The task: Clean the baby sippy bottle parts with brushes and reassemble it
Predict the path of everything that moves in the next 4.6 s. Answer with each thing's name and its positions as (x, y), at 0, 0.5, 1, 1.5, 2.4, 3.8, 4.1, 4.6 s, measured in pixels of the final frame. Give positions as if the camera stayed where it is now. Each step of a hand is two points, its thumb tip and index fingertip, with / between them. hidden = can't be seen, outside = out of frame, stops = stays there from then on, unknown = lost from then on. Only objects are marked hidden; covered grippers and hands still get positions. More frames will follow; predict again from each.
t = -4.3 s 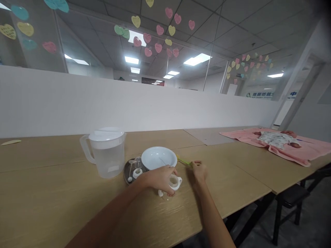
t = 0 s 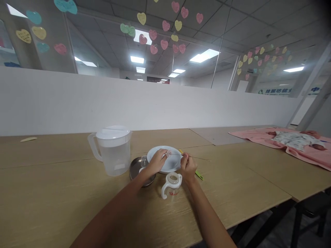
thin wire straw brush: (186, 156) (186, 156) (179, 154) (181, 155) (184, 156) (178, 157) (178, 156) (175, 159)
clear straw with disc and white weight: (166, 154) (167, 154) (170, 155) (174, 156) (178, 154) (164, 160) (164, 158) (166, 143)
left hand: (169, 154)/(172, 155) (169, 154)/(171, 157) (170, 154)/(173, 159) (175, 155)/(176, 160) (178, 155)/(181, 159) (164, 159)/(165, 162) (164, 158)/(165, 159) (169, 138)/(169, 138)
right hand: (185, 156)/(182, 155) (184, 157)/(180, 156) (175, 155)/(172, 157) (181, 155)/(178, 158) (183, 156)/(182, 157) (189, 148)/(186, 150) (187, 149)/(185, 150) (187, 152)/(185, 153)

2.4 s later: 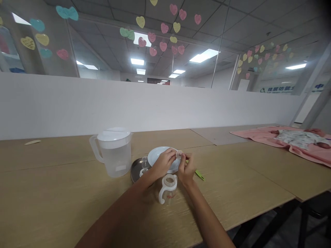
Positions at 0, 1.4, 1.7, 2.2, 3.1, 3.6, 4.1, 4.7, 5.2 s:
thin wire straw brush: (184, 156) (180, 157) (179, 156) (175, 159) (177, 160) (175, 158) (170, 159) stops
clear straw with disc and white weight: (178, 155) (164, 161) (165, 159) (166, 144) (169, 165) (171, 180) stops
white screw collar with nipple: (143, 172) (143, 172) (143, 172) (143, 172) (143, 172) (143, 172) (144, 173) (159, 149) (175, 156)
left hand: (178, 155)/(181, 159) (165, 160)/(166, 163) (164, 158)/(166, 159) (169, 138)/(169, 139) (177, 163)/(175, 160) (164, 172)/(170, 168) (144, 172)/(146, 169) (157, 149)/(155, 151) (172, 158)/(173, 159)
right hand: (183, 156)/(182, 157) (189, 149)/(187, 151) (187, 149)/(185, 151) (187, 152)/(185, 153) (185, 152)/(184, 154) (184, 154)/(183, 156) (184, 154)/(184, 150) (183, 154)/(182, 148) (171, 160)/(174, 149)

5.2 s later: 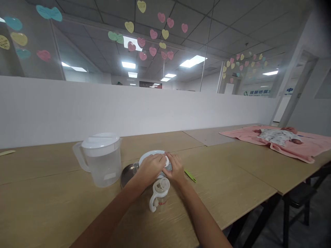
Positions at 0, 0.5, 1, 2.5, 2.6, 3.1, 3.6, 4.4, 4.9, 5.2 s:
white screw collar with nipple: (166, 161) (169, 162) (185, 154) (161, 182) (161, 183) (161, 182) (161, 183) (160, 182) stops
left hand: (162, 164)/(164, 164) (166, 167)/(170, 165) (151, 168)/(157, 164) (161, 201)/(156, 180) (161, 201)/(156, 180) (161, 200)/(157, 180) (161, 200)/(157, 180) (160, 198)/(156, 179) stops
right hand: (163, 165)/(165, 154) (166, 165)/(168, 155) (180, 158)/(187, 150) (159, 190)/(160, 179) (159, 190)/(159, 178) (159, 189)/(159, 179) (159, 188)/(160, 180) (163, 190)/(160, 171) (165, 186)/(164, 170) (165, 185)/(163, 174)

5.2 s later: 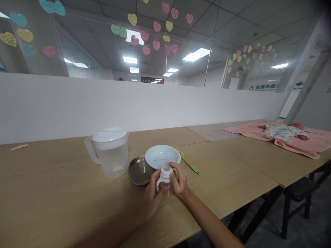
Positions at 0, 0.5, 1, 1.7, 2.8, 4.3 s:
right hand: (171, 175)/(169, 165) (171, 177)/(170, 166) (173, 176)/(170, 168) (172, 182)/(168, 180) (167, 182)/(165, 182) (161, 177)/(162, 172)

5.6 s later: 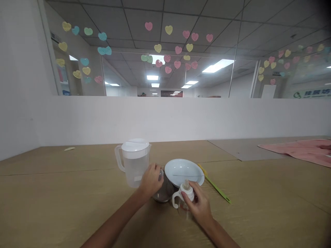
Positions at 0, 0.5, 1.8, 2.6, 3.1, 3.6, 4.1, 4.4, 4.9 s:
clear dome bottle cap: (160, 175) (186, 187) (186, 187) (186, 184) (188, 186) (190, 186) (185, 172) (184, 177) (186, 176)
left hand: (161, 176)/(163, 171) (188, 194)/(194, 184) (188, 204)/(187, 184) (185, 207)/(179, 181) (188, 211)/(181, 182) (189, 211)/(183, 184) (187, 210)/(181, 183) (186, 209)/(181, 183) (186, 207)/(180, 183)
right hand: (184, 193)/(184, 185) (185, 195)/(193, 175) (184, 195)/(188, 178) (183, 194)/(187, 177) (185, 194)/(188, 178) (186, 189)/(190, 175) (186, 174)/(182, 163) (187, 180)/(179, 172) (188, 173)/(183, 177)

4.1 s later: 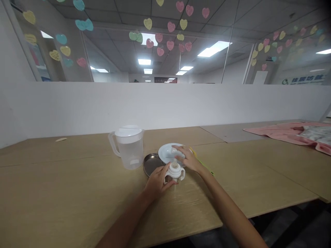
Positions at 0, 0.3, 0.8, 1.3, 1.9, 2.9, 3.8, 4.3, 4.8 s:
white screw collar with nipple: (175, 167) (174, 166) (174, 165) (172, 164) (174, 165) (183, 145) (181, 146) (178, 152) (183, 150)
right hand: (175, 155)/(172, 146) (177, 160)/(169, 154) (177, 154)/(172, 158) (165, 170)/(171, 164) (178, 166)/(171, 151) (183, 154)/(181, 143) (179, 152)/(182, 145) (176, 156)/(177, 151) (182, 155)/(181, 145)

